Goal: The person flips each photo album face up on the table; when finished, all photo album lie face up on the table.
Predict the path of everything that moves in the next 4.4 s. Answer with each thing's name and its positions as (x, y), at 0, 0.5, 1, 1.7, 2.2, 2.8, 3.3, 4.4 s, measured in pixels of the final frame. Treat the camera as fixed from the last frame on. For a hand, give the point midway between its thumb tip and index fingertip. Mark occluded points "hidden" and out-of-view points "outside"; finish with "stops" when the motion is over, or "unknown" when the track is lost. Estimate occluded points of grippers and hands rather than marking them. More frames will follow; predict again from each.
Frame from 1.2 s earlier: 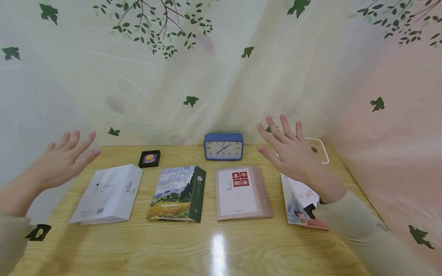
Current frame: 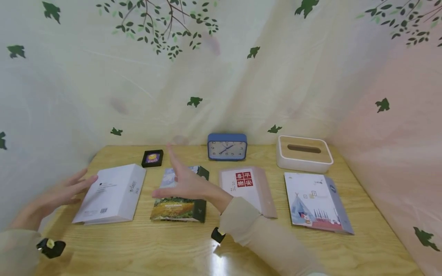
left hand: (91, 175) (94, 182) (98, 186) (103, 187) (102, 188) (102, 188) (102, 189) (110, 195)
right hand: (160, 167) (142, 173) (133, 186) (132, 191) (134, 192) (137, 191) (141, 188) (137, 186)

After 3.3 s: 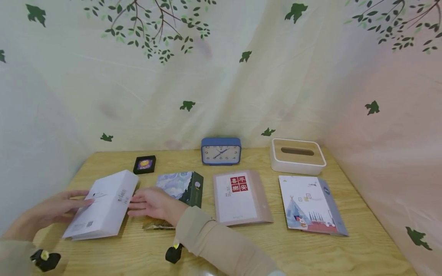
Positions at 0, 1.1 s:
left hand: (91, 197) (100, 204)

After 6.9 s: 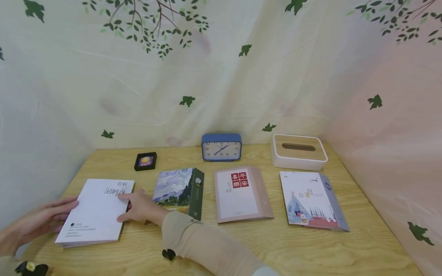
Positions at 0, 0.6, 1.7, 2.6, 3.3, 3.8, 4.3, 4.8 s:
left hand: (78, 201) (77, 198) (76, 198) (131, 184) (153, 192) (159, 195) (159, 196) (163, 196)
right hand: (117, 208) (117, 206) (119, 205) (156, 182) (185, 185) (195, 184) stops

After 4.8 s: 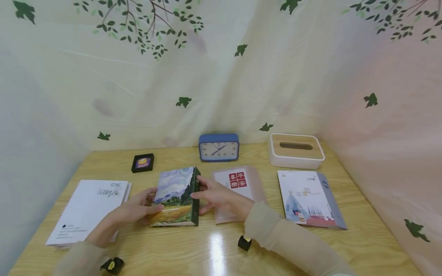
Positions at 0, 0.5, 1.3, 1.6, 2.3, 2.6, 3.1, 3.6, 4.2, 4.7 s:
landscape painting photo album with green spine: (175, 197) (176, 197) (175, 197) (174, 197) (175, 195) (177, 193) (180, 189) (179, 189) (178, 189) (175, 190)
left hand: (161, 197) (162, 198) (162, 198) (162, 198) (161, 196) (164, 196) (170, 193) (172, 191) (170, 189) (170, 186)
right hand: (194, 185) (195, 184) (193, 182) (193, 182) (192, 181) (192, 177) (188, 172) (186, 171) (184, 172) (182, 173)

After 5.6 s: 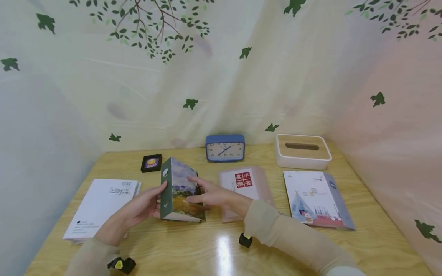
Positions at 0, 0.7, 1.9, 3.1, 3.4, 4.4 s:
landscape painting photo album with green spine: (182, 191) (179, 195) stops
left hand: (172, 188) (163, 189) (158, 186) (157, 190) (156, 191) (172, 183)
right hand: (187, 186) (190, 190) (193, 190) (194, 190) (194, 190) (201, 181)

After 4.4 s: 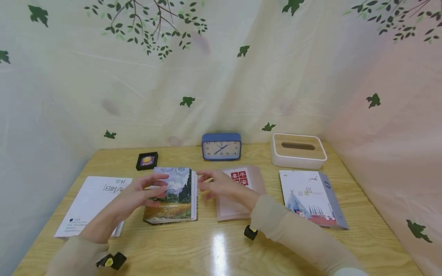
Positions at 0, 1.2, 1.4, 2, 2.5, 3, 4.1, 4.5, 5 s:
pink photo album with red characters: (242, 192) (242, 192) (242, 192) (243, 194) (243, 193) (244, 191) (245, 191) (246, 187) (249, 184)
left hand: (168, 181) (221, 184) (222, 184) (224, 189) (226, 188) (228, 187) (232, 187) (237, 185) (238, 179)
right hand: (197, 179) (257, 164) (258, 167) (256, 182) (257, 178) (259, 177) (260, 174) (260, 168) (258, 162)

